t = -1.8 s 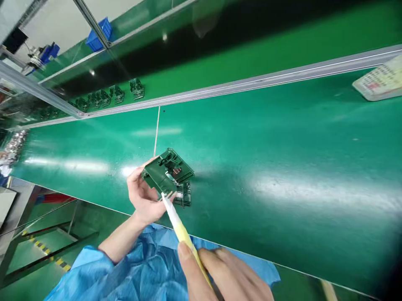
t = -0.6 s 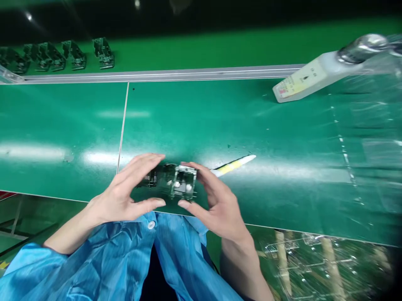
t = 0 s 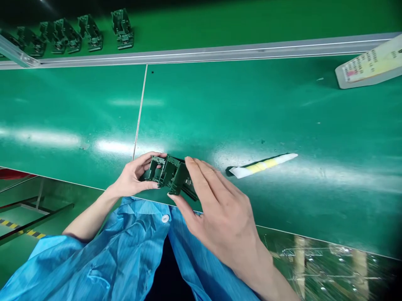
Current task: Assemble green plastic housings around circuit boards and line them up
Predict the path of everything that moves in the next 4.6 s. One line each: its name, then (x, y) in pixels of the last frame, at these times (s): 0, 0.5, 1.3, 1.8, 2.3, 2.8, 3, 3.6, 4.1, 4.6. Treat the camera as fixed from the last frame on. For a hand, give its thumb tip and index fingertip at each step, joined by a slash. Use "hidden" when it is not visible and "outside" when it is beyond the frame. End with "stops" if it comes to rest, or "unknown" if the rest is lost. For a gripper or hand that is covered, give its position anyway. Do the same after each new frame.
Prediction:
green plastic housing: (157, 171) (158, 173) (161, 183) (155, 173) (161, 178) (160, 179) (160, 180) (160, 184) (155, 155) (154, 143)
green plastic housing: (181, 178) (182, 181) (187, 178) (190, 176) (194, 181) (191, 186) (190, 187) (191, 190) (214, 161) (245, 152)
left hand: (161, 188)/(162, 154) (160, 190)/(163, 155) (178, 204)/(187, 153) (160, 190)/(162, 151) (165, 194)/(171, 156) (162, 197)/(158, 159) (163, 200)/(157, 159) (162, 208)/(159, 164) (150, 170)/(152, 164) (139, 155)/(143, 166)
right hand: (176, 188)/(179, 155) (176, 192)/(179, 158) (185, 196)/(185, 157) (186, 192)/(195, 159) (185, 198)/(197, 161) (183, 203)/(200, 162) (183, 204)/(199, 164) (183, 207)/(199, 162) (209, 183)/(208, 168) (243, 173)/(238, 180)

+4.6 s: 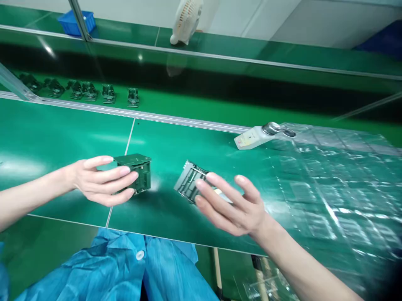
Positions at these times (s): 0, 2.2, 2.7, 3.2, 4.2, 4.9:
green plastic housing: (135, 173) outside (383, 300) hidden hidden hidden
green plastic housing: (192, 182) (339, 237) (339, 237) (339, 237) hidden hidden
green plastic housing: (133, 97) (133, 97) (133, 97) (133, 97) hidden (147, 169)
green plastic housing: (109, 94) hidden hidden hidden hidden (125, 166)
right hand: (192, 196)/(188, 199) (384, 278)/(391, 271) (352, 234)/(368, 242) (326, 204)/(314, 211) unknown

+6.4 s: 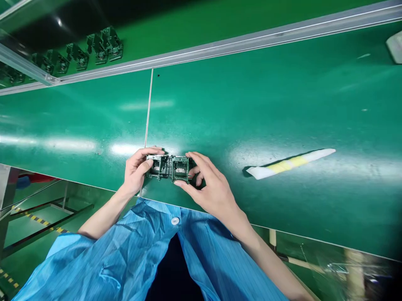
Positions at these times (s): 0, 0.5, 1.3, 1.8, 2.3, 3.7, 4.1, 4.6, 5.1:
green plastic housing: (180, 169) (186, 181) (169, 172) (173, 174) (175, 175) (194, 183) (190, 184) (188, 188) (186, 185)
green plastic housing: (157, 166) (163, 172) (150, 164) (156, 167) (155, 169) (162, 181) (161, 182) (159, 184) (159, 180)
left hand: (154, 159)/(157, 150) (176, 173)/(191, 164) (154, 179)/(150, 149) (160, 186)/(156, 152) (161, 186)/(157, 152) (163, 200)/(158, 160) (160, 197)/(153, 160) (157, 205)/(155, 160) (160, 196)/(160, 158)
right hand: (178, 177)/(183, 153) (178, 189)/(190, 160) (170, 179)/(176, 155) (177, 181)/(174, 157) (179, 184)/(175, 156) (183, 194)/(198, 157) (183, 195)/(197, 161) (175, 207)/(194, 169) (183, 197)/(193, 163)

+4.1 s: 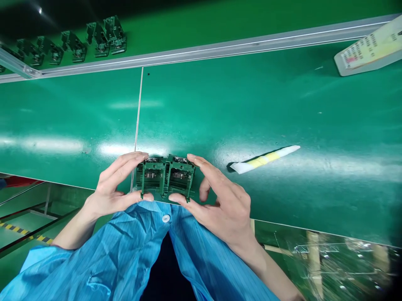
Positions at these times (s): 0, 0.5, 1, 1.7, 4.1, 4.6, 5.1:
green plastic housing: (180, 178) (178, 183) (176, 179) (215, 160) outside stops
green plastic housing: (151, 177) (150, 180) (150, 176) (151, 149) hidden hidden hidden
left hand: (151, 193)/(144, 155) (148, 200)/(146, 156) (151, 192)/(150, 154) (141, 157)/(139, 164) unknown
right hand: (172, 189)/(186, 156) (165, 201)/(183, 164) (173, 192)/(183, 158) (216, 180)/(217, 186) unknown

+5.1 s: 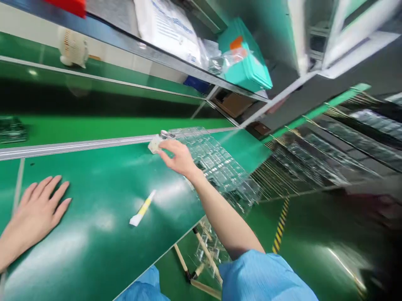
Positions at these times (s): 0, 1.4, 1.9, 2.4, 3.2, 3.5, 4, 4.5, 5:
green plastic housing: (13, 130) (33, 164) (96, 236) (94, 275) (112, 252) (113, 241) (103, 229) (83, 216) (85, 217)
green plastic housing: hidden (37, 169) (71, 225) (52, 259) (59, 247) (63, 250) (65, 246) (58, 245) (58, 237)
right hand: (157, 150)/(156, 148) (53, 180)/(61, 152) (70, 240)/(83, 207) (67, 264)/(77, 224) (82, 251)/(87, 216) (84, 251)/(87, 218) (86, 247)/(90, 217) (87, 242)/(89, 215) (83, 258)/(90, 217)

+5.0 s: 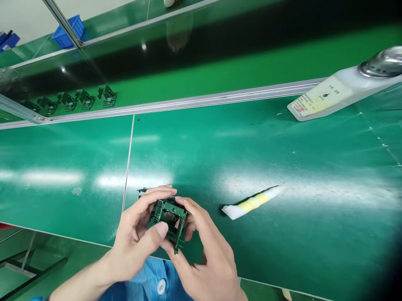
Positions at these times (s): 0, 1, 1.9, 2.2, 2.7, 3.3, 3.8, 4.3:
green plastic housing: (170, 221) (192, 221) (164, 224) (166, 232) (173, 228) (180, 239) stops
green plastic housing: (148, 202) (143, 203) (141, 210) (143, 214) (147, 217) (151, 236) (149, 231) (149, 228)
left hand: (165, 222)/(171, 198) (126, 217)/(123, 176) (144, 234)/(145, 190) (146, 241)/(148, 195) (151, 242)/(145, 194) (164, 272)/(154, 207) (155, 269)/(147, 207) (152, 251)/(147, 204)
right hand: (168, 232)/(178, 197) (183, 229)/(194, 198) (154, 232)/(159, 201) (157, 239)/(162, 207) (166, 241)/(173, 204) (172, 272)/(176, 210) (163, 264)/(176, 214) (167, 256)/(178, 213)

